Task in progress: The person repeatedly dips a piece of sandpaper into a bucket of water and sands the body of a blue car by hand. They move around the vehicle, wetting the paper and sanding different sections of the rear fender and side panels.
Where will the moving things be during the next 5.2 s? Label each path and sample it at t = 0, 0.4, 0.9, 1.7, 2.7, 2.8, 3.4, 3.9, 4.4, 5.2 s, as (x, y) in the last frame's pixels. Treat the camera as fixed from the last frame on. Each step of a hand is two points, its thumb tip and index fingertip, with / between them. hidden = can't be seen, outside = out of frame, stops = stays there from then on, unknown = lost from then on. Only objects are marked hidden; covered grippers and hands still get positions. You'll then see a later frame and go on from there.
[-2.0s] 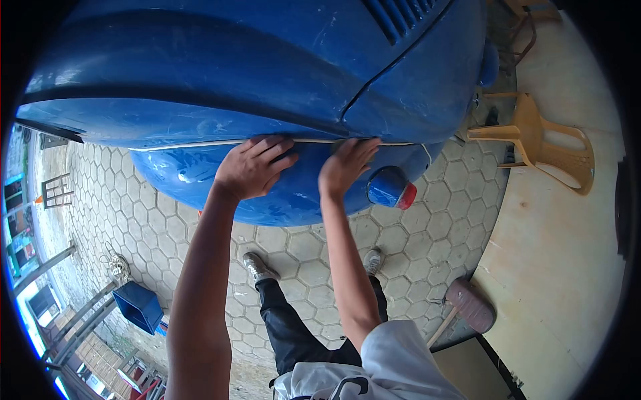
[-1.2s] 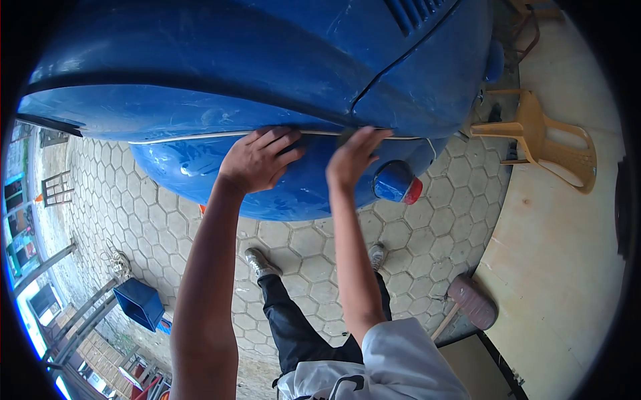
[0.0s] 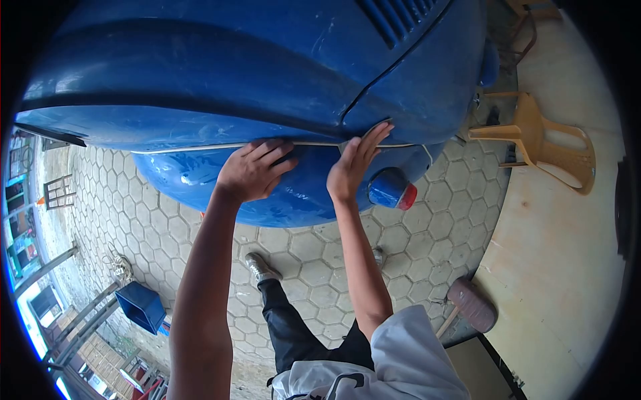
grey sandpaper piece: (371, 130) (381, 122) (369, 120) (360, 125) (350, 150) (346, 168) (248, 176) (165, 230) (128, 152) (84, 107)
left hand: (280, 173)/(294, 161) (278, 176)/(293, 162) (277, 176)/(292, 160) (279, 174)/(292, 160) (279, 175)/(292, 161) (279, 175)/(291, 160) (240, 197)/(236, 171) (171, 243)/(167, 210) (109, 145)/(110, 139) (95, 121)/(77, 95)
right hand: (366, 135)/(392, 124) (337, 151)/(350, 124) (340, 128)/(348, 118) (356, 128)/(361, 120) (351, 147)/(351, 137) (341, 159)/(349, 150) (250, 175)/(254, 151) (150, 229)/(160, 198) (138, 161)/(155, 157) (106, 115)/(112, 108)

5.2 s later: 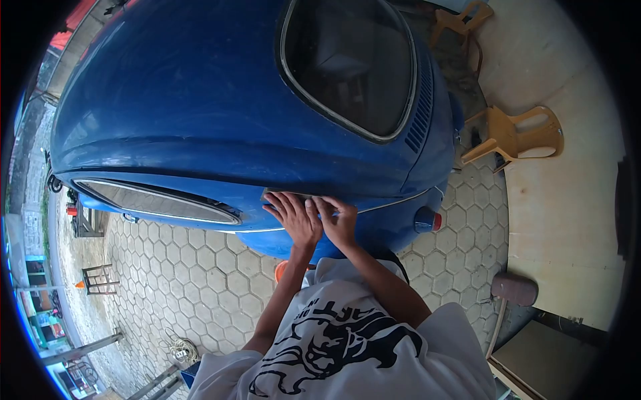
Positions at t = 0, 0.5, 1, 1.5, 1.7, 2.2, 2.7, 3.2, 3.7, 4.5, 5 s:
grey sandpaper piece: (290, 194) (310, 200) (315, 201) (305, 199) (323, 201) (327, 201) (332, 204) (258, 205) (241, 194) (263, 217) (270, 226)
left hand: (310, 202)/(280, 186) (306, 212)/(306, 197) (279, 202)/(288, 193) (288, 202)/(297, 196) (287, 205)/(296, 197) (311, 201)/(308, 205) (314, 202)/(318, 203) (251, 204)/(242, 208) (267, 191)/(234, 192) (271, 216)/(251, 217) (273, 232)/(254, 225)
right hand: (318, 199)/(318, 196) (322, 206)/(315, 209) (342, 201)/(334, 199) (336, 191)/(321, 201) (351, 193)/(337, 198) (355, 195)/(344, 200) (346, 207)/(338, 207) (349, 211)/(342, 212) (356, 208)/(349, 211) (353, 206)/(348, 211) (299, 229)/(298, 223)

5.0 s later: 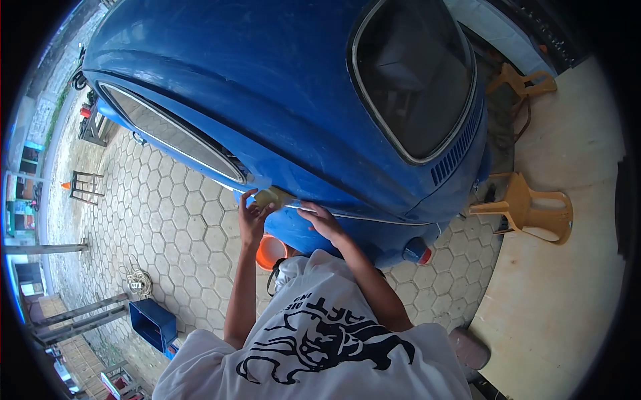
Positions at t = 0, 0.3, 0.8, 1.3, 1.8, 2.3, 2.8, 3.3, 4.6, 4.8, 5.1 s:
grey sandpaper piece: (272, 198) (285, 214) (319, 232) (338, 235) (343, 214) (351, 210) (354, 210) (366, 213) (232, 154) (189, 121) (196, 122)
left hand: (273, 204)/(257, 191) (275, 220)/(259, 200) (305, 239)/(306, 227) (324, 227)/(327, 222) (331, 207)/(336, 209) (338, 202)/(341, 204) (349, 196)/(350, 196) (358, 201)/(357, 200) (245, 218)/(256, 211) (228, 221)/(235, 214) (217, 219)/(224, 212)
right hand: (299, 212)/(299, 206) (297, 230)/(299, 215) (329, 245)/(331, 233) (344, 237)/(347, 231) (358, 210)/(355, 212) (368, 207)/(361, 207) (372, 206)/(365, 203) (381, 211)/(375, 208) (238, 172)/(225, 160) (205, 135)/(185, 129) (209, 136)/(195, 128)

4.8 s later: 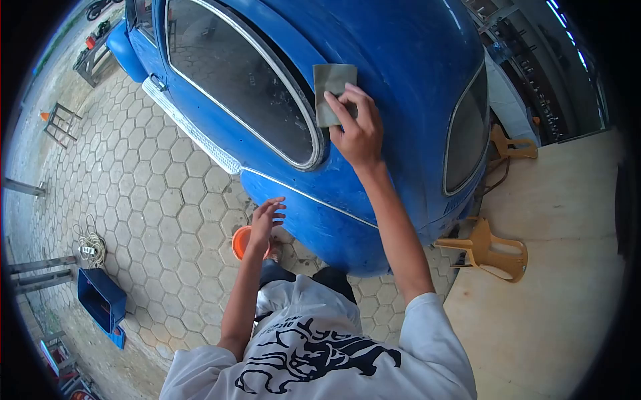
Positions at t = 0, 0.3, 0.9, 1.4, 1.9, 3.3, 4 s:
grey sandpaper piece: (335, 92) (319, 93) (338, 196) (335, 188) (389, 253) (402, 231) (390, 234)
left hand: (276, 204)/(283, 198) (256, 198)/(264, 192) (253, 208)/(261, 204) (293, 199)/(301, 200) (333, 214)/(337, 203) (392, 163)/(398, 164) (392, 162)/(398, 165)
right hand: (341, 114)/(330, 98) (329, 114)/(316, 99) (344, 207)/(334, 192) (334, 204)/(331, 187) (395, 256)/(395, 256) (403, 226)/(396, 226) (396, 228)/(391, 229)

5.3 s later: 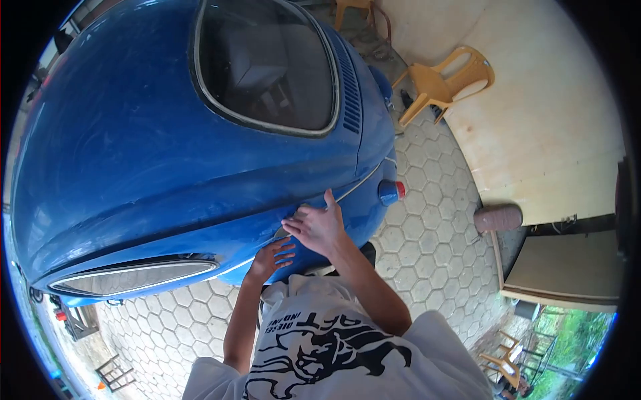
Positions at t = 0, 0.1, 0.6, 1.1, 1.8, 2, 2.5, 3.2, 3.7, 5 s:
grey sandpaper piece: (284, 229) (286, 229) (296, 219) (267, 239) (241, 249) (240, 237) (261, 236) (220, 249) (179, 246) (260, 251)
left hand: (276, 243)/(289, 239) (276, 238)/(289, 234) (285, 230)/(288, 227) (248, 251)/(253, 249) (232, 252)/(235, 248) (253, 229)/(245, 228) (268, 232)/(261, 229) (226, 238)/(217, 238) (188, 244)/(179, 244) (272, 253)/(267, 248)
right hand: (331, 189)/(290, 211) (335, 188)/(292, 210) (345, 215)/(354, 209) (336, 214)/(350, 207) (391, 248)/(390, 240) (398, 250)/(396, 244) (392, 223)/(389, 224) (379, 230)/(382, 229) (366, 235)/(372, 236) (364, 286)/(365, 284)

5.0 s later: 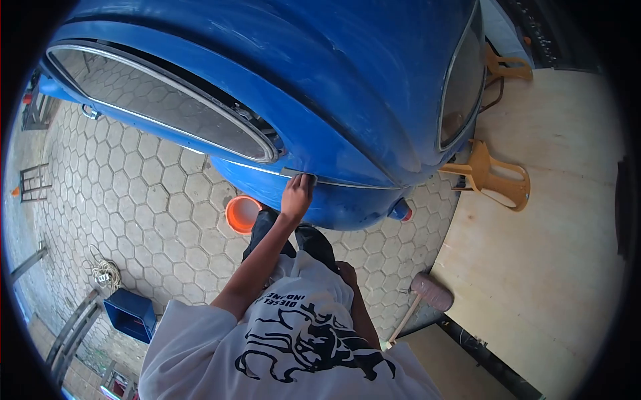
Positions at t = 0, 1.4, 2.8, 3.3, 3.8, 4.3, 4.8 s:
grey sandpaper piece: (297, 175) (272, 165) (300, 161) (291, 165) (302, 160) (303, 138) (275, 174)
left hand: (307, 187)/(306, 178) (268, 163)/(268, 164) (292, 160)/(291, 160) (285, 164)/(284, 165) (298, 158)/(296, 160) (294, 147)/(291, 149) (261, 185)/(253, 184)

